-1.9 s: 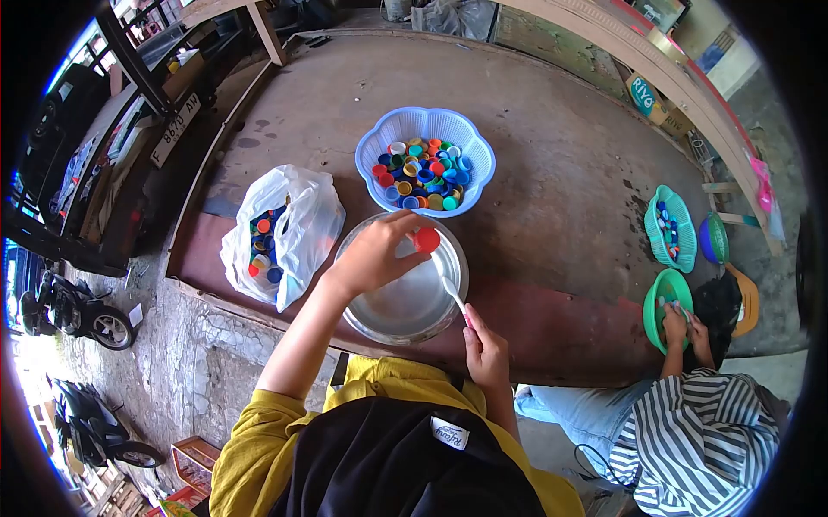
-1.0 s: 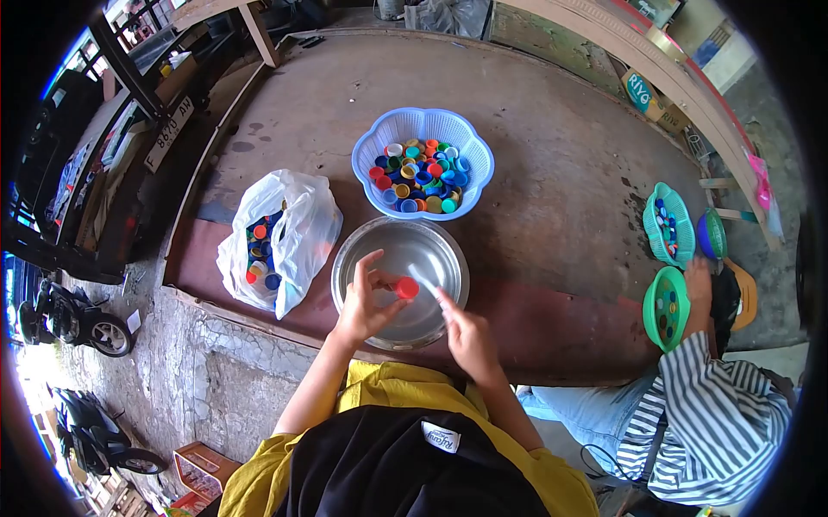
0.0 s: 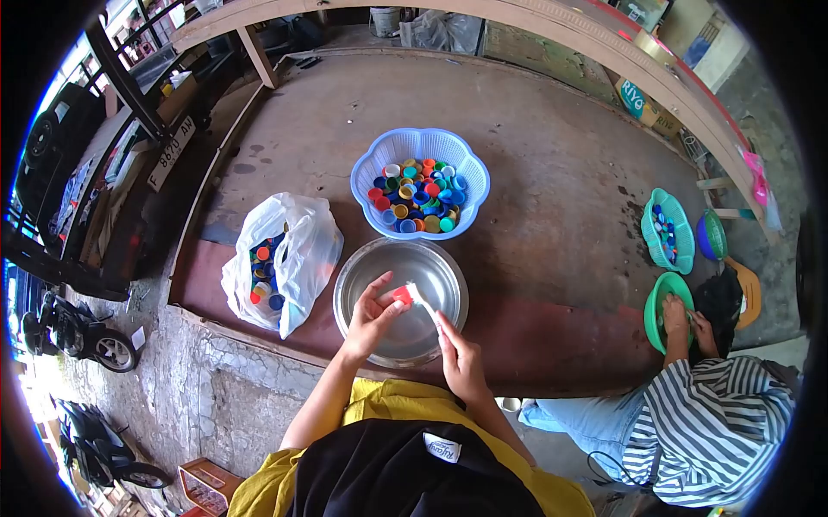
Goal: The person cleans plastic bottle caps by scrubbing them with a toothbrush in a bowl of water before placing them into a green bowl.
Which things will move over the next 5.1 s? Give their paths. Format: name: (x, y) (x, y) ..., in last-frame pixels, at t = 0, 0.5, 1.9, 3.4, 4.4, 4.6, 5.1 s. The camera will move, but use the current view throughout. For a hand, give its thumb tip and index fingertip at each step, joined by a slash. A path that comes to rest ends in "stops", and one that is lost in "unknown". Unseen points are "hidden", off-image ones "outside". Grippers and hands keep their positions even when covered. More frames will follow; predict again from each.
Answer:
left hand: (398, 303)/(390, 274) (396, 300)/(388, 269) (385, 291)/(392, 271) (401, 318)/(404, 311) (399, 303)/(403, 286) (399, 306)/(401, 288) (406, 318)/(400, 297)

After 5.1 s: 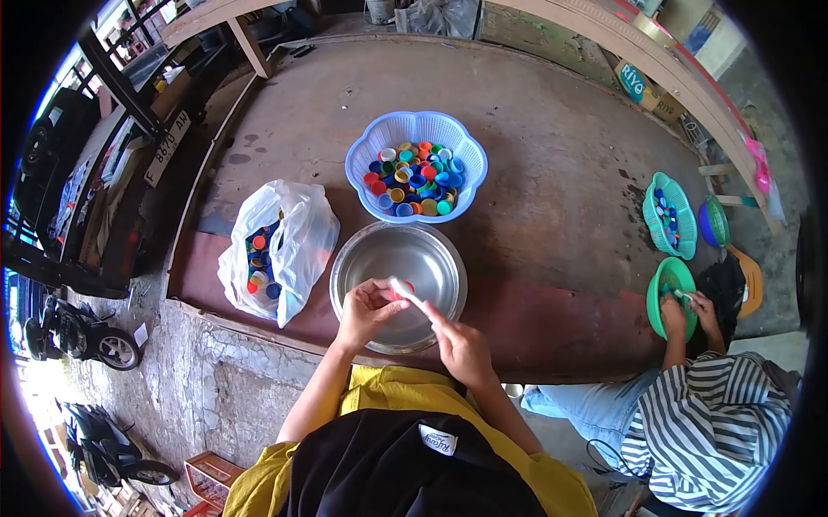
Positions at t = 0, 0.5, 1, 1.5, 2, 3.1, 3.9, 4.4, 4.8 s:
pink and white toothbrush: (420, 304) (421, 305) (424, 305) (422, 315) (421, 303) (458, 302) (443, 291) (427, 300) (412, 308)
red bottle cap: (400, 291) (392, 282) (396, 278) (393, 284) (384, 290) (399, 290) (392, 285) (398, 285) (391, 276)
left hand: (403, 302)/(397, 281) (392, 293)/(392, 279) (392, 284)/(397, 268) (389, 288)/(398, 280) (368, 275)/(389, 299) (385, 272)/(401, 297) (380, 270)/(398, 290) (386, 272)/(402, 278) (381, 272)/(393, 268)
right hand: (439, 329)/(428, 301) (433, 331)/(429, 304) (430, 328)/(425, 301) (436, 343)/(427, 313) (432, 337)/(417, 310) (456, 323)/(445, 296) (451, 318)/(444, 287) (446, 324)/(429, 296) (426, 333)/(412, 300)

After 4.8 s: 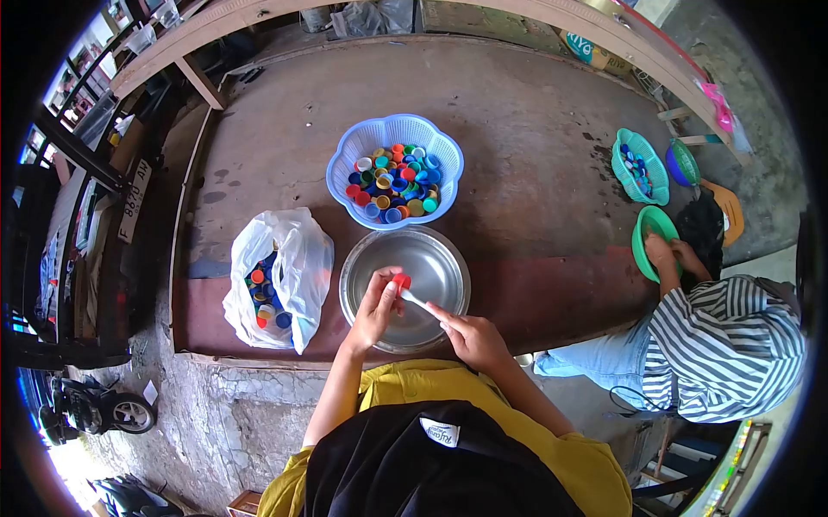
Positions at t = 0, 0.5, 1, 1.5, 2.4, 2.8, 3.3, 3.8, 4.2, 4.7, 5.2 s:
pink and white toothbrush: (428, 308) (445, 284) (429, 303) (427, 304) (423, 311) (431, 300) (432, 300) (448, 307) (441, 314) (436, 304) (431, 301)
red bottle cap: (401, 282) (394, 294) (394, 293) (398, 288) (397, 286) (397, 290) (400, 290) (400, 273) (396, 190) (393, 199) (393, 199)
left hand: (392, 281)/(401, 274) (382, 275)/(390, 309) (383, 271)/(399, 300) (387, 272)/(407, 281) (385, 271)/(399, 301) (386, 274)/(400, 303) (388, 275)/(404, 300) (388, 265)/(390, 274) (400, 220)/(371, 184) (266, 330)/(256, 317) (270, 319)/(256, 310)
right hand: (445, 327)/(429, 300) (457, 313)/(440, 290) (454, 322)/(431, 301) (444, 322)/(430, 298) (455, 324)/(427, 308) (461, 316)/(431, 299) (463, 312)/(434, 293) (472, 315)/(467, 308) (454, 326)/(456, 315) (445, 319)/(447, 304) (440, 317)/(441, 301)

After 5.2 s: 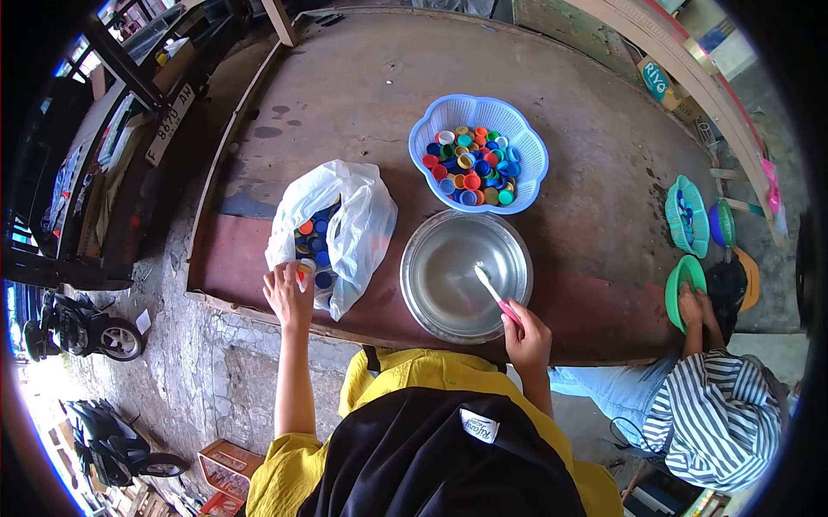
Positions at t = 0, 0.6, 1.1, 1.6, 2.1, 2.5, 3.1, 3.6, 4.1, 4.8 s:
pink and white toothbrush: (499, 299) (501, 299) (529, 312) (530, 315) (529, 313) (538, 309) (534, 308) (531, 307) (498, 306) (503, 311)
gold bottle cap: (303, 270) (298, 273) (468, 280) (467, 281) (470, 278) (507, 250) (465, 274) (483, 280) (477, 285) (472, 285)
left hand: (309, 277)/(295, 264) (307, 280)/(295, 260) (466, 291)/(474, 275) (465, 293)/(473, 276) (469, 289)/(478, 262) (506, 271)/(516, 220) (463, 281)/(487, 237) (478, 292)/(476, 233) (479, 298)/(458, 234) (473, 300)/(450, 242)
right hand: (505, 316)/(510, 301) (507, 316)/(512, 302) (532, 329)/(540, 315) (533, 332)/(540, 320) (532, 330)/(539, 317) (537, 325)/(547, 311) (534, 327)/(542, 312) (525, 328)/(533, 304) (507, 327)/(507, 300) (503, 333)/(510, 306)

